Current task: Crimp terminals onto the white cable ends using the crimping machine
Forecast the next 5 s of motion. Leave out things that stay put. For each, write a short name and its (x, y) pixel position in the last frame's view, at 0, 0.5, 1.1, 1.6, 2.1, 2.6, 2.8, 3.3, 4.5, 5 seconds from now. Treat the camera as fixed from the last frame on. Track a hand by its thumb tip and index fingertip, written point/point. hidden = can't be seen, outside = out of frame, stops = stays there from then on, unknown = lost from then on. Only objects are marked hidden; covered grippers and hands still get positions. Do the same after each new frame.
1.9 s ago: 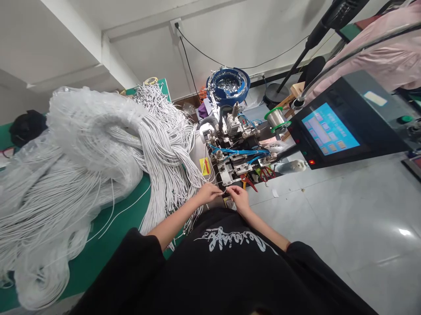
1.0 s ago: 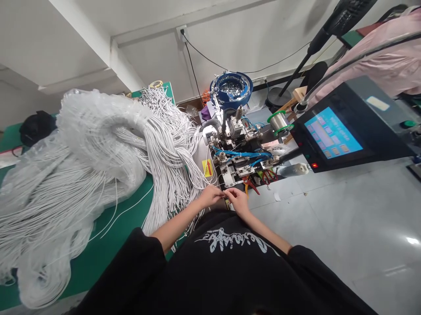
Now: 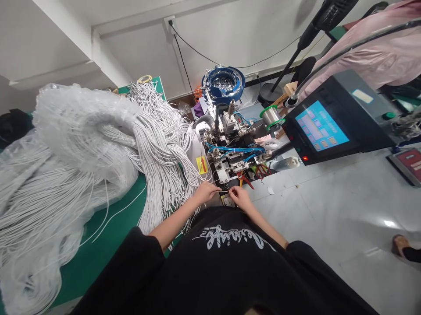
white cable: (224, 192) (224, 186) (224, 184) (224, 183) (226, 185) (225, 188) (221, 188) (211, 182) stops
right hand: (230, 192)/(230, 194) (230, 187)/(230, 191) (231, 186)/(231, 189) (231, 185)/(232, 188) (230, 185)/(232, 188) (230, 185)/(232, 188) (230, 185)/(231, 188) (230, 185)/(232, 188) (250, 186)/(250, 191) (249, 191)/(249, 194)

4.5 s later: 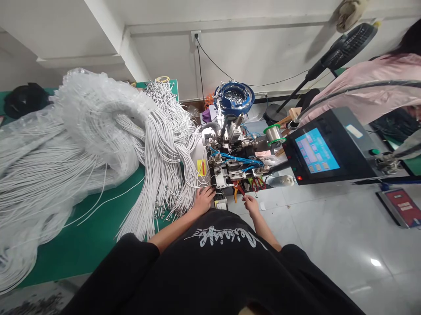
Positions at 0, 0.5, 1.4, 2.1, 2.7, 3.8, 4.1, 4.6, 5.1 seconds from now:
left hand: (210, 198)/(216, 193) (209, 199)/(216, 193) (208, 200)/(217, 194) (211, 199)/(218, 193) (210, 192)/(215, 182) (191, 190)/(189, 180) (192, 187)/(186, 179) (195, 184)/(190, 183) (199, 183)/(190, 178)
right hand: (244, 195)/(243, 201) (242, 200)/(242, 204) (298, 160)/(296, 160) (277, 180)/(276, 181) (270, 181)/(270, 183) (263, 187)/(262, 190) (258, 189)/(257, 192) (254, 190)/(253, 193) (250, 190)/(249, 193)

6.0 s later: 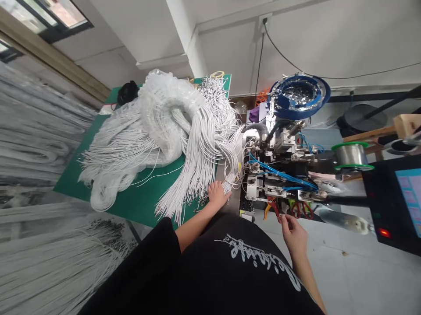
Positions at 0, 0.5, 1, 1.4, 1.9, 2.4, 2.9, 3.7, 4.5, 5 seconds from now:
bunch of uncrimped white cables: hidden hidden (185, 185) (185, 179) (183, 184) (181, 214) (227, 204) (233, 202) (230, 212) (232, 212)
left hand: (229, 191)/(222, 184) (229, 185)/(226, 181) (190, 184)/(188, 179) (194, 164)/(190, 159) (186, 168)/(185, 165) (189, 208)/(187, 214) (209, 217)/(210, 212) (235, 203)/(246, 201) (237, 213)/(243, 211) (238, 210)/(241, 210)
right hand: (282, 216)/(281, 217) (269, 228)/(270, 229) (251, 231)/(253, 237) (252, 228)/(254, 233) (252, 224)/(253, 229) (228, 215)/(227, 217) (222, 200)/(221, 200) (253, 213)/(252, 218) (261, 217)/(260, 214) (260, 212)/(256, 211)

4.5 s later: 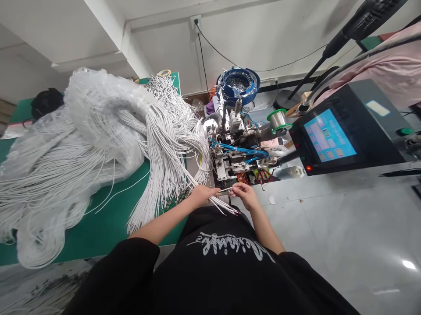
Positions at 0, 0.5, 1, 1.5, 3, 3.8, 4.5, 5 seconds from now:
white cable: (225, 190) (223, 190) (224, 188) (223, 187) (222, 185) (216, 180) hidden hidden
left hand: (214, 194)/(219, 191) (215, 192)/(218, 192) (215, 192)/(220, 190) (211, 192)/(222, 187) (215, 191)/(222, 186) (208, 194)/(214, 183) (211, 193)/(216, 188) (211, 192)/(219, 186)
right hand: (233, 189)/(232, 187) (231, 185)/(229, 187) (231, 185)/(228, 185) (229, 186)/(227, 186) (229, 184)/(229, 188) (236, 185)/(237, 189) (224, 198)/(220, 194) (226, 186)/(227, 187)

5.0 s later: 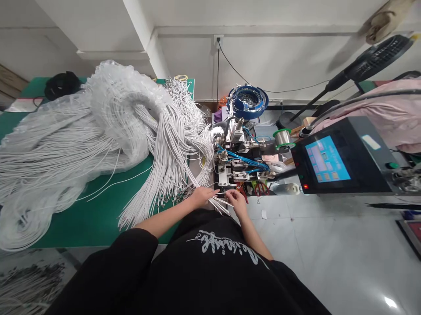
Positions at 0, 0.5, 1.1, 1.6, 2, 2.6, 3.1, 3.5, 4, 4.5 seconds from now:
white cable: (222, 193) (221, 195) (222, 194) (223, 192) (222, 191) (215, 185) hidden hidden hidden hidden
left hand: (210, 196)/(219, 191) (211, 197)/(217, 195) (209, 197)/(219, 194) (212, 196)/(222, 192) (213, 194)/(224, 192) (207, 196)/(215, 191) (206, 196)/(214, 192) (209, 196)/(217, 191) (213, 197)/(212, 198) (208, 197)/(212, 198)
right hand: (226, 192)/(227, 194) (230, 192)/(226, 192) (228, 194)/(226, 195) (228, 191)/(227, 194) (227, 191)/(227, 194) (231, 192)/(230, 197) (222, 200)/(217, 196) (222, 200)/(219, 199) (228, 191)/(226, 192) (227, 191)/(224, 191)

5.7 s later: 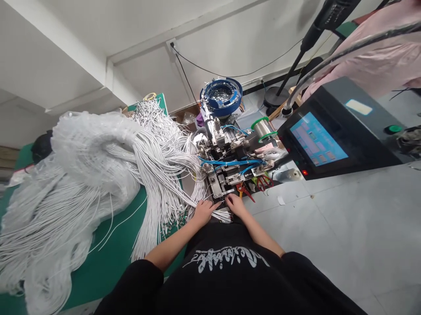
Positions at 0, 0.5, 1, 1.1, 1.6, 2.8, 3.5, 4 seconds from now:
white cable: hidden hidden hidden hidden (215, 214) (220, 206) (221, 201) (219, 201)
right hand: (226, 198)/(227, 202) (227, 199)/(226, 202) (230, 198)/(231, 203) (231, 198)/(232, 203) (221, 214)/(223, 218) (225, 201)/(223, 201) (226, 199)/(227, 203) (227, 199)/(228, 203)

